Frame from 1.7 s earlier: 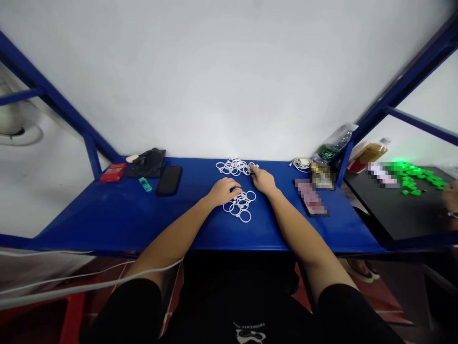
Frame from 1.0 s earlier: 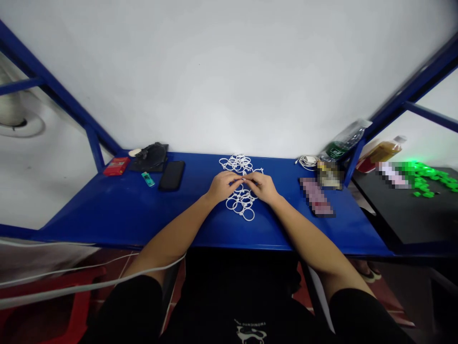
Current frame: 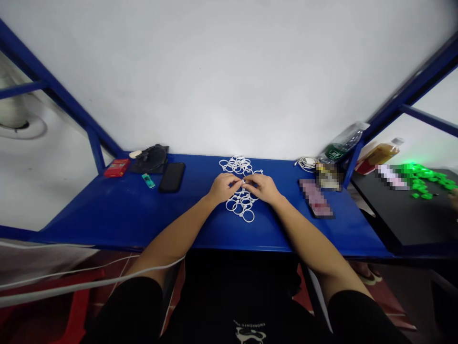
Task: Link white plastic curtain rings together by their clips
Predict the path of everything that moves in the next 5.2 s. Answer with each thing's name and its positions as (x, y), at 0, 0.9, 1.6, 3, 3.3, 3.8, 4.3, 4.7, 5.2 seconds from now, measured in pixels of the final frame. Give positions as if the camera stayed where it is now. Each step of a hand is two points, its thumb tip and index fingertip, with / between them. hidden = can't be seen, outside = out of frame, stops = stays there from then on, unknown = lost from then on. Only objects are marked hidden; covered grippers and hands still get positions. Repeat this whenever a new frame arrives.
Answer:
white plastic curtain ring: (243, 181) (254, 195) (254, 195) (254, 195) hidden hidden hidden hidden hidden
white plastic curtain ring: (258, 174) (256, 168) (244, 178) hidden hidden hidden hidden hidden hidden
white plastic curtain ring: hidden hidden hidden (247, 177) (242, 179) (243, 181) (243, 182) (248, 188) hidden
left hand: (241, 181)/(241, 183) (244, 188)/(248, 183) (241, 181)/(243, 177) (239, 179)/(241, 171) (241, 180)/(243, 178) (241, 178)/(241, 178) (240, 178)/(241, 179) (244, 188)/(243, 190) (240, 183)/(242, 179)
right hand: (243, 184)/(243, 180) (260, 173)/(258, 172) (245, 180)/(242, 179) (246, 177)/(244, 178) (242, 183)/(240, 180) (249, 174)/(247, 171) (246, 176)/(244, 172) (252, 178)/(246, 172) (248, 179)/(245, 179)

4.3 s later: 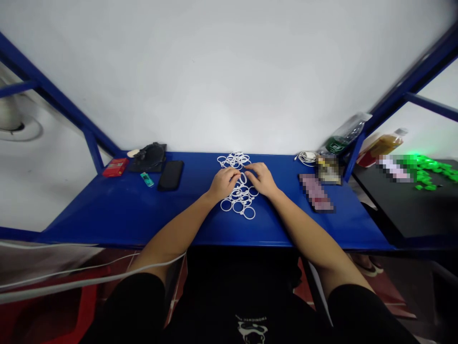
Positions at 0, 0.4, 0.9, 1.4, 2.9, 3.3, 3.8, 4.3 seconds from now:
white plastic curtain ring: hidden hidden hidden hidden (228, 170) (236, 168) (243, 175) (242, 175)
left hand: (239, 175)/(240, 176) (244, 184)/(242, 187) (240, 179)/(241, 175) (242, 181)/(243, 178) (227, 174)/(227, 172) (234, 171)/(233, 167) (241, 177)/(242, 176) (243, 178)/(242, 178)
right hand: (246, 173)/(243, 168) (251, 174)/(246, 169) (248, 176)/(245, 175) (246, 177)/(245, 178) (246, 179)/(245, 181) (245, 179)/(240, 172) (245, 177)/(242, 176) (246, 178)/(241, 177)

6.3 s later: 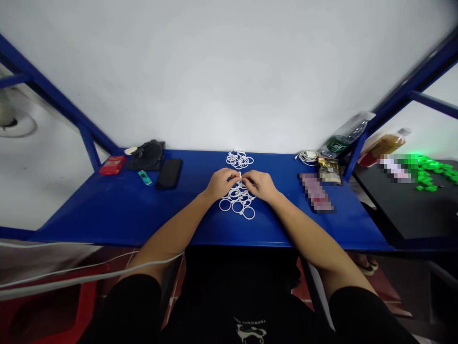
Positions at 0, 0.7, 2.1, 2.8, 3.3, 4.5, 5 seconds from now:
left hand: (240, 177)/(238, 177) (239, 175)/(238, 177) (241, 180)/(241, 177) (240, 178)/(243, 174) (237, 172)/(239, 168) (241, 175)/(239, 178) (239, 178)/(240, 178)
right hand: (243, 179)/(241, 179) (243, 178)/(241, 179) (245, 173)/(244, 168) (246, 174)/(245, 167) (240, 181)/(235, 174) (245, 175)/(241, 177) (250, 172)/(247, 162)

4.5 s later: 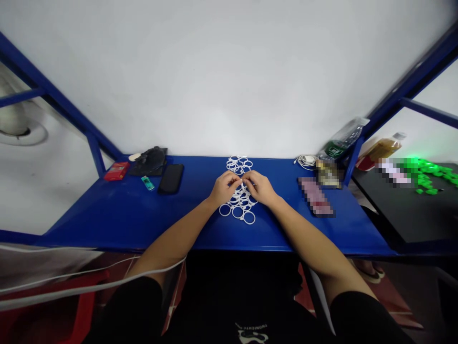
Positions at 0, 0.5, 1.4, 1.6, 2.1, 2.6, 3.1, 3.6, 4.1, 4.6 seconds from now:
right hand: (244, 179)/(240, 182) (250, 177)/(247, 167) (243, 181)/(243, 183) (241, 183)/(242, 184) (243, 181)/(242, 183) (246, 180)/(243, 175) (246, 181)/(244, 176) (242, 183)/(235, 179) (243, 180)/(241, 179) (241, 180)/(238, 181)

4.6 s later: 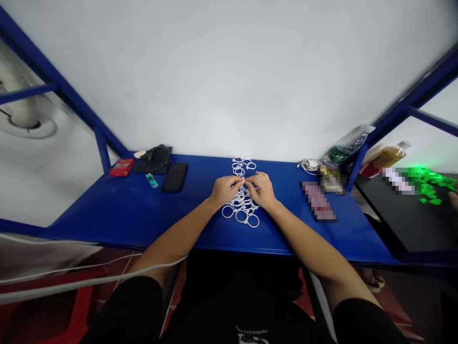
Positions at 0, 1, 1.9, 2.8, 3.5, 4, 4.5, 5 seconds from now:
white plastic curtain ring: (251, 166) (248, 165) (246, 173) (245, 183) hidden hidden hidden hidden
left hand: (243, 181)/(243, 182) (246, 190)/(247, 191) (242, 181)/(244, 175) (243, 183)/(245, 183) (237, 181)/(236, 173) (237, 180)/(234, 173) (247, 188)/(247, 180) (243, 190)/(251, 179)
right hand: (245, 182)/(242, 183) (247, 167)/(247, 169) (246, 174)/(245, 170) (244, 187)/(242, 182) (244, 189)/(242, 182) (244, 189)/(247, 192) (251, 179)/(248, 178) (250, 182)/(252, 185)

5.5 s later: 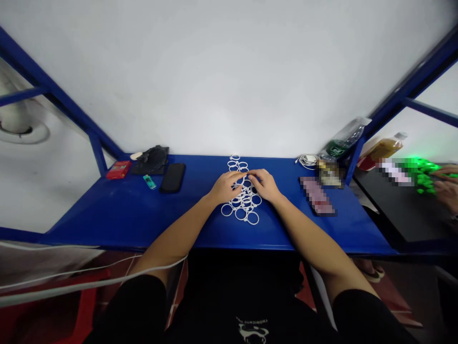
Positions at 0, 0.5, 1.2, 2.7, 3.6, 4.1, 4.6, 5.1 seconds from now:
white plastic curtain ring: hidden (244, 168) (252, 175) (241, 177) (245, 176) (243, 178) (241, 175) (234, 176)
white plastic curtain ring: hidden (246, 173) (255, 175) (247, 173) (248, 172) (246, 176) (251, 173) (258, 171)
left hand: (240, 185)/(248, 174) (244, 187)/(245, 185) (242, 187)/(244, 186) (240, 177)/(241, 175) (242, 181)/(242, 178) (240, 182)/(239, 183) (238, 177)/(237, 178) (232, 171)/(232, 172)
right hand: (249, 176)/(246, 174) (245, 183)/(242, 179) (252, 184)/(246, 184) (252, 172)/(250, 171) (254, 172)/(253, 171) (244, 183)/(246, 175) (253, 170)/(255, 170) (256, 167)/(259, 167)

